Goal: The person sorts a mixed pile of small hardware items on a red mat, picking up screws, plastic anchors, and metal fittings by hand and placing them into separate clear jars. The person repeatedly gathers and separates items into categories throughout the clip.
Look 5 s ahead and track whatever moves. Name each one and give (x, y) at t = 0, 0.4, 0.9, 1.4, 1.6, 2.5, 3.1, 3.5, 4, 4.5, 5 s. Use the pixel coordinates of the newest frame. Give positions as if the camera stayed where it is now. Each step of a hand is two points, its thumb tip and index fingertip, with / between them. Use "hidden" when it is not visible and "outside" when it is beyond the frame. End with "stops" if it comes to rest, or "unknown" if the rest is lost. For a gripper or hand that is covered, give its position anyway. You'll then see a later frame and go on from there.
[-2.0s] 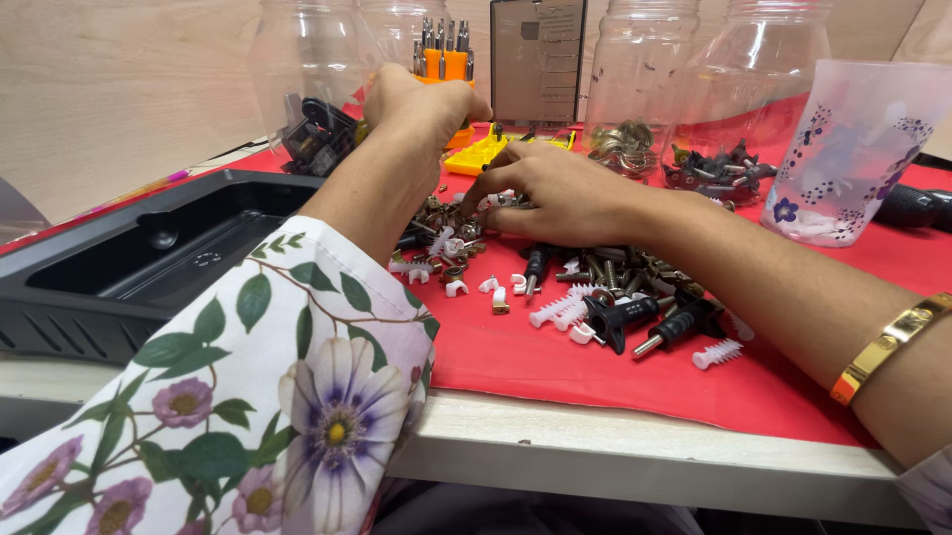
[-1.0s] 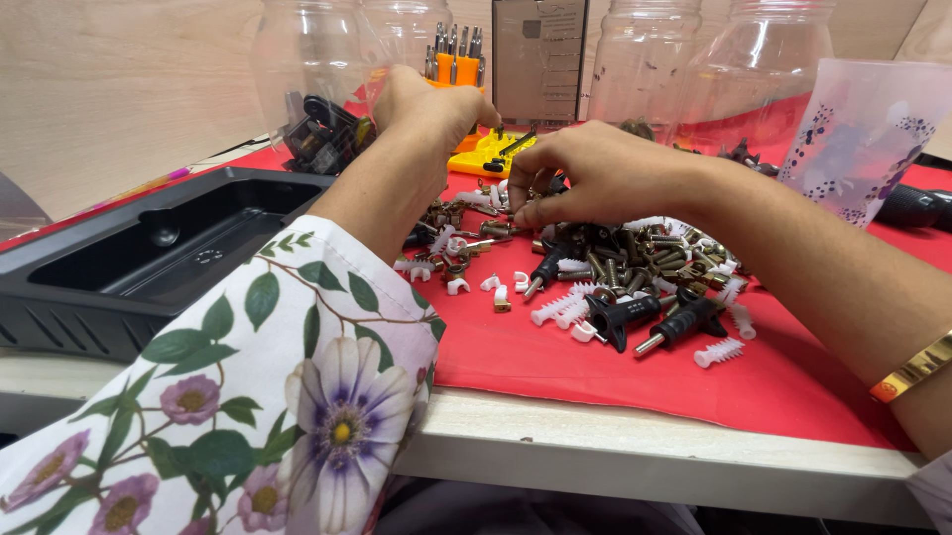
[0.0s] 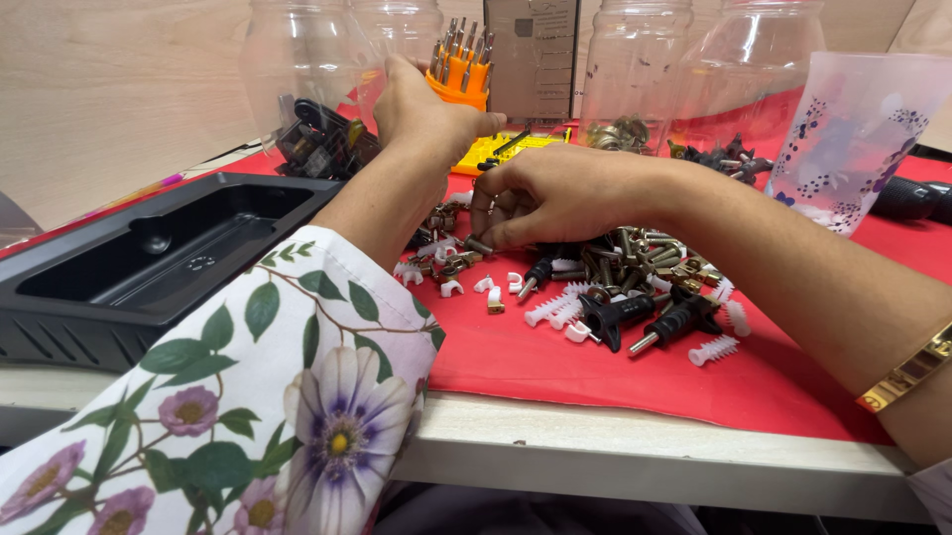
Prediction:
orange screwdriver bit holder: (458, 85) (465, 90) (493, 97) (498, 105) (495, 104) (497, 111) (473, 99) (453, 96) stops
small metal screwdriver bit: (479, 245) (516, 108) (519, 64) (501, 75) (498, 74) (500, 87) hidden hidden hidden hidden hidden
left hand: (499, 123)/(427, 77) (511, 127)/(426, 87) (542, 129)/(451, 81) (546, 132)/(455, 87) (547, 125)/(455, 89) (547, 135)/(458, 91) (522, 118)/(436, 95) (501, 131)/(413, 93) (512, 122)/(429, 84) (510, 123)/(418, 88) (510, 122)/(418, 87)
right hand: (497, 244)/(491, 231) (526, 113)/(520, 97) (530, 57)/(533, 50) (512, 71)/(513, 58) (511, 69)/(515, 66) (507, 87)/(525, 72) (517, 100)/(481, 51) (517, 214)/(512, 200) (512, 218)/(500, 210) (518, 185)/(500, 184) (517, 223)/(512, 212)

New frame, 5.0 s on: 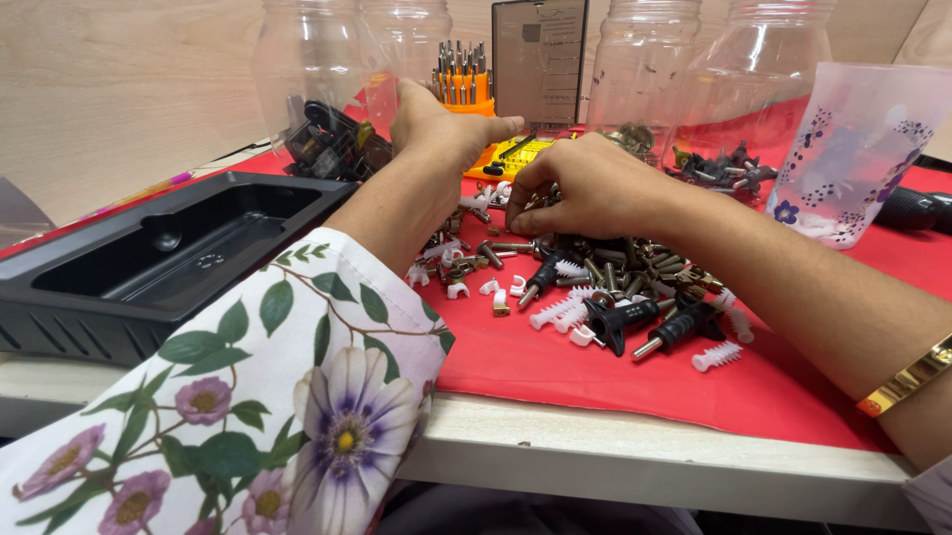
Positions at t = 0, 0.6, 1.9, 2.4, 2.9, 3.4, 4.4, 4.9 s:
orange screwdriver bit holder: (466, 100) (479, 99) (448, 97) (464, 105) (462, 112) (465, 114) (512, 125) (513, 130)
left hand: (519, 128)/(429, 93) (527, 133)/(443, 98) (501, 125)/(415, 97) (516, 132)/(431, 103) (512, 143)/(431, 119) (515, 144)/(430, 110) (552, 164)/(479, 112) (556, 156)/(502, 130)
right hand: (524, 228)/(519, 217) (535, 73)/(535, 54) (475, 241)/(478, 230) (476, 251)/(464, 233) (482, 246)/(468, 235) (550, 162)/(537, 166) (564, 88)/(579, 98) (574, 105)/(586, 113)

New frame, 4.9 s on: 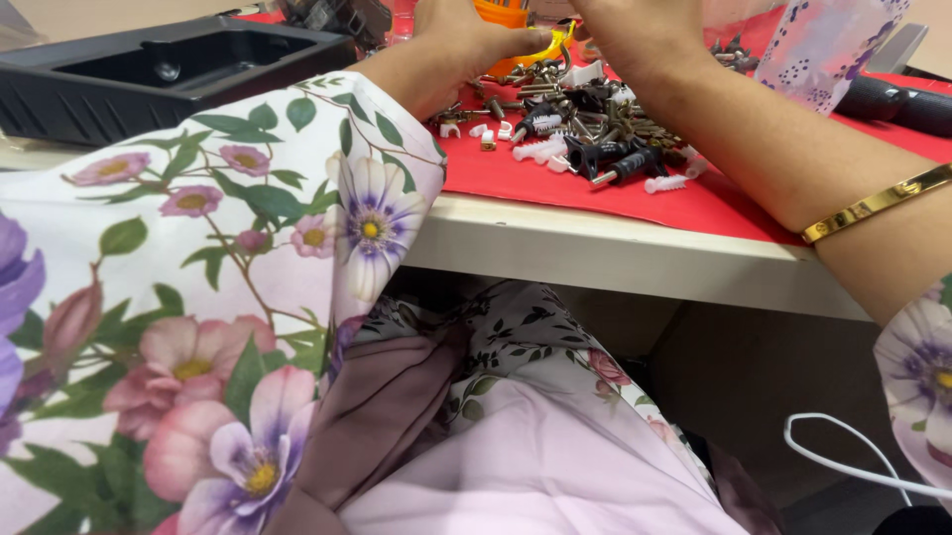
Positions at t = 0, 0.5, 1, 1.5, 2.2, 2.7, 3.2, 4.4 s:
orange screwdriver bit holder: (501, 15) (513, 16) (533, 19) (558, 5) (679, 32) (602, 54) (583, 53) (583, 53)
pile of mixed screws, anchors and fittings: (573, 119) (573, 119) (573, 119) (573, 119) (573, 119) (573, 119) (603, 144) (584, 136)
left hand: (542, 43)/(490, 15) (557, 59)/(510, 18) (576, 57)/outside (564, 51)/(511, 16) (551, 404)/(634, 347) (634, 99)/(597, 28) (617, 89)/(598, 68) (565, 98)/(565, 99)

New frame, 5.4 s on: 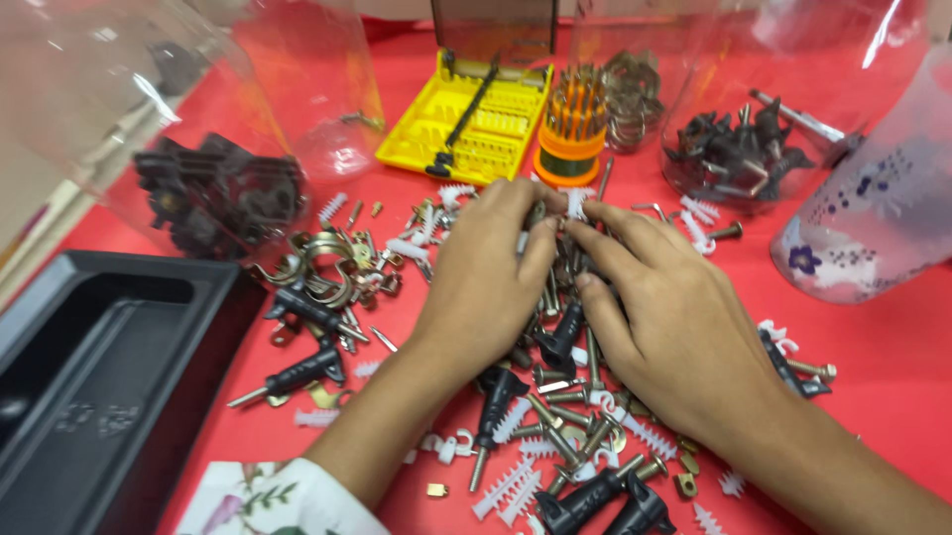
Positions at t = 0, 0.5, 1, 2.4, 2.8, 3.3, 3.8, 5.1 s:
pile of mixed screws, anchors and fittings: (553, 334) (593, 333) (534, 315) (525, 329) (528, 342) (537, 339) (547, 331) (547, 331)
left hand: (550, 225)/(550, 208) (564, 193)/(557, 145) (523, 357)/(472, 219) (515, 327)/(486, 215) (466, 298)/(460, 228) (466, 257)/(453, 197) (501, 258)/(496, 230) (596, 184)/(557, 187)
right hand: (589, 284)/(576, 225) (618, 250)/(589, 182) (564, 361)/(565, 229) (556, 321)/(551, 247) (638, 268)/(615, 243) (678, 305)/(644, 280) (670, 280)/(619, 271) (620, 225)/(560, 252)

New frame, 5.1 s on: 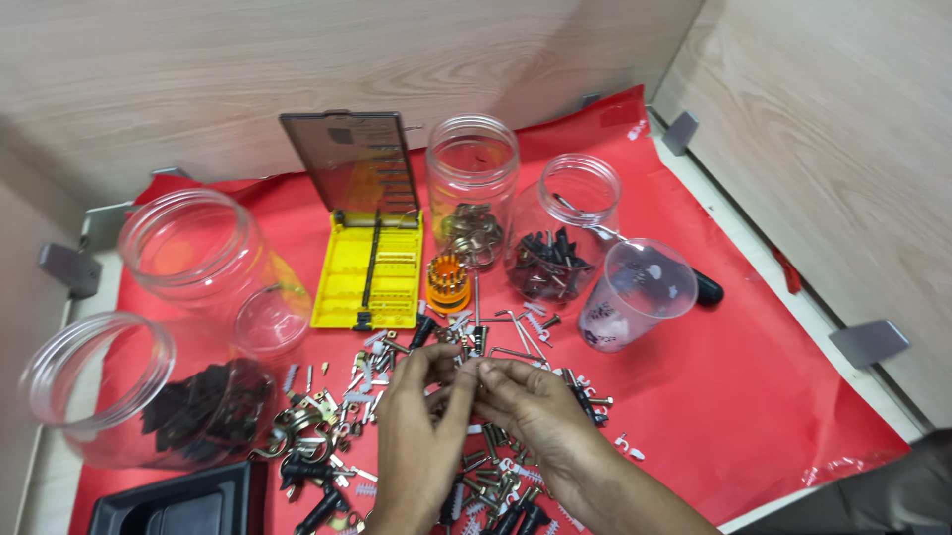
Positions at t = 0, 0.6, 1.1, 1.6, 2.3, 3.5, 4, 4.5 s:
pile of mixed screws, anchors and fittings: (473, 438) (473, 438) (473, 438) (470, 430) (468, 429) (450, 443) (451, 439) (454, 434)
brass metal clamp: (464, 361) (450, 364) (466, 358) (500, 134) (485, 122) hidden hidden hidden
left hand: (471, 366)/(454, 351) (465, 372)/(446, 362) (473, 363)/(457, 363) (507, 454)/(435, 365) (494, 448)/(441, 366) (466, 501)/(388, 432) (436, 533)/(345, 455) (436, 481)/(368, 409)
right hand: (487, 368)/(463, 374) (468, 368)/(445, 362) (471, 356)/(456, 360) (494, 139)/(503, 120) (480, 121)/(477, 109) (490, 479)/(495, 379) (532, 460)/(563, 361) (532, 445)/(547, 363)

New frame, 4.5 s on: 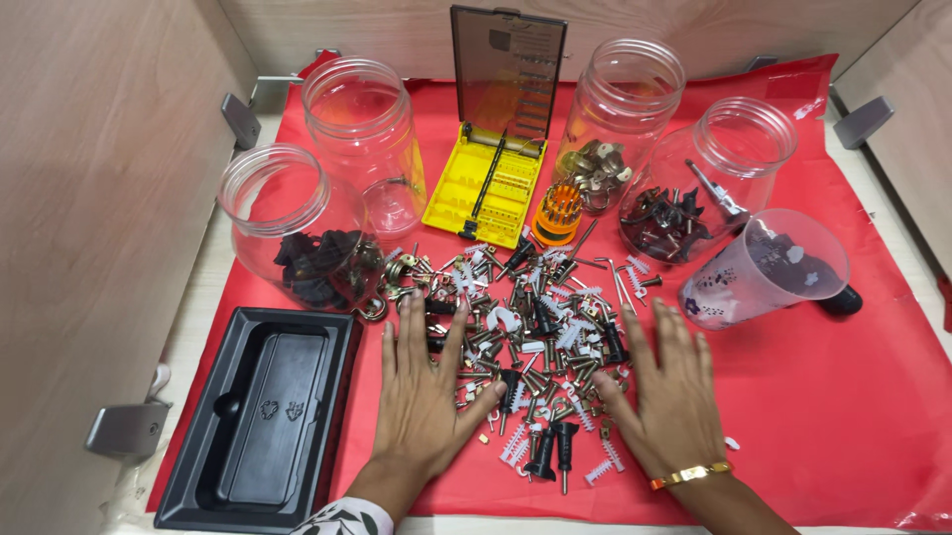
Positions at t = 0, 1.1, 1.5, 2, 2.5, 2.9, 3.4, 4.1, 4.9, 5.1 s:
pile of mixed screws, anchors and fittings: (533, 342) (534, 336) (521, 339) (523, 336) (530, 337) (525, 334) (516, 328) (511, 321) (483, 337) (483, 337)
small metal fitting: hidden hidden hidden hidden hidden hidden hidden (493, 338) (359, 107) (319, 78)
left hand: (500, 382)/(456, 300) (500, 305)/(468, 247) (468, 347)/(404, 285) (472, 298)/(421, 241) (485, 289)/(445, 240) (499, 391)/(426, 314) (524, 377)/(482, 305) (497, 353)/(485, 329) (373, 124)/(354, 90) (336, 106)/(312, 78)
right hand: (598, 380)/(634, 309) (578, 363)/(596, 299) (577, 363)/(592, 301) (580, 365)/(592, 303) (585, 360)/(592, 302) (579, 381)/(598, 303) (531, 367)/(525, 320) (523, 334)/(518, 324) (376, 117)/(375, 101) (332, 85)/(331, 70)

